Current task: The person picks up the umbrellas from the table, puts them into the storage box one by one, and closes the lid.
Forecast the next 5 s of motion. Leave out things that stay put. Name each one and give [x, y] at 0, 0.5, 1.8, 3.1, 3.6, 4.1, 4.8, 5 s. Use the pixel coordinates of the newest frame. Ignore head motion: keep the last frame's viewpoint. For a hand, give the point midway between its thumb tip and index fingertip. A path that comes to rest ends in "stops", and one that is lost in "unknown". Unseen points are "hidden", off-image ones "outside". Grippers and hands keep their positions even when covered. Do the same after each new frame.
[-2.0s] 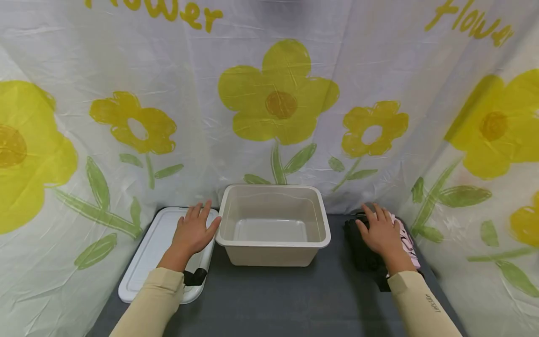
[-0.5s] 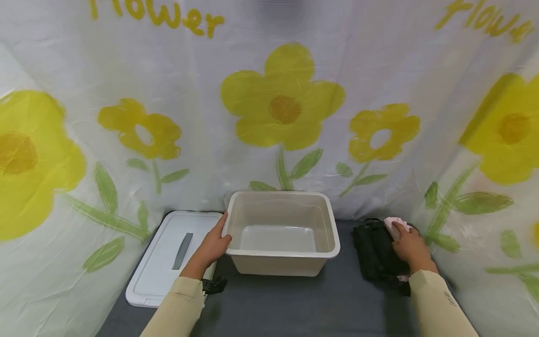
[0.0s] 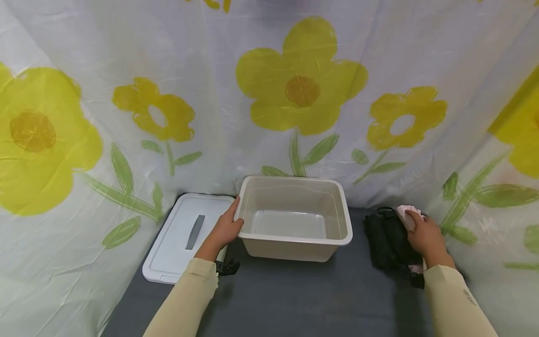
pink folded umbrella: [414, 227] [408, 219] [371, 194] [317, 190] [302, 193] [294, 199] [282, 210] [279, 211]
right hand: [403, 221] [396, 214] [360, 190] [304, 183] [290, 185] [282, 192] [272, 207] [269, 208]

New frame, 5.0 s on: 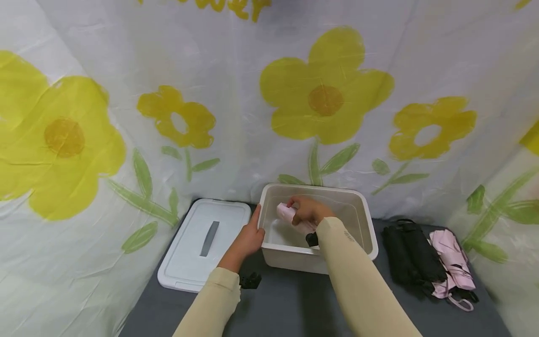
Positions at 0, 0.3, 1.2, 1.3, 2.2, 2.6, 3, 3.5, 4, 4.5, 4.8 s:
pink folded umbrella: [296, 219] [292, 221] [279, 231] stops
right hand: [286, 216] [285, 219] [285, 218] [291, 216] [331, 214] [359, 218] [379, 228] [391, 236] [399, 247] [404, 247] [405, 248]

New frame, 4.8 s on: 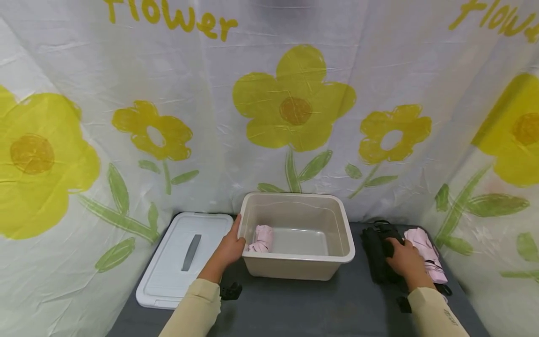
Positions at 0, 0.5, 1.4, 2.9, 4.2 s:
black folded umbrella: [393, 248] [392, 247] [391, 242] [374, 228] [338, 215]
right hand: [382, 248] [382, 246] [377, 239] [362, 224] [328, 214]

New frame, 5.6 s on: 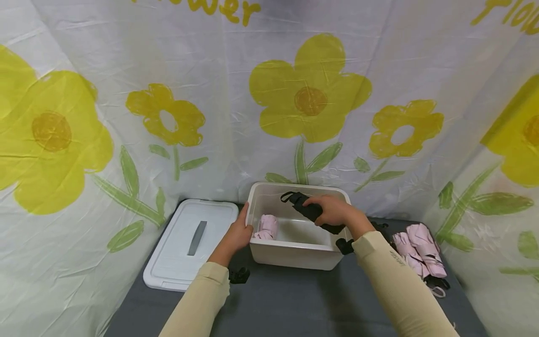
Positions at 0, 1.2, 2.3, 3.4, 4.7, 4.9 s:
black folded umbrella: [318, 213] [305, 223] [285, 230] stops
right hand: [304, 213] [290, 217] [279, 217] [288, 208] [328, 216] [335, 217]

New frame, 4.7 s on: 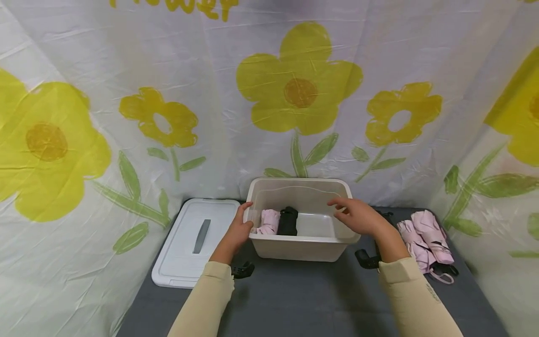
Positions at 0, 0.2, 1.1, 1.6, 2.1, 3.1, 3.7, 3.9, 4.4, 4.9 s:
right hand: [326, 209] [333, 209] [373, 208] [393, 212] [408, 218] [418, 229] [420, 228] [421, 228] [427, 227] [430, 227]

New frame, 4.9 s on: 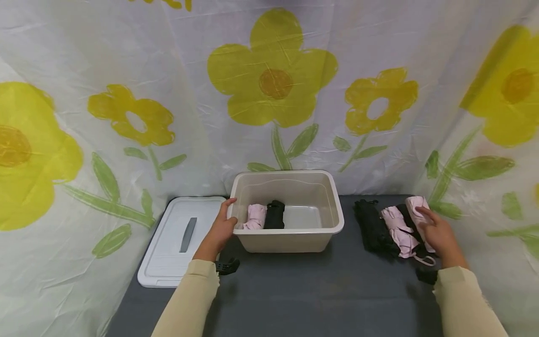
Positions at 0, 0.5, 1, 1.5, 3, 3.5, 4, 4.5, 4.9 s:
pink folded umbrella with dark lines: [422, 222] [424, 220] [423, 217] [410, 211] [362, 196] [342, 192] [324, 190] [307, 193] [300, 197]
right hand: [413, 214] [414, 211] [408, 212] [397, 207] [352, 194] [333, 191] [314, 191] [299, 194] [292, 198]

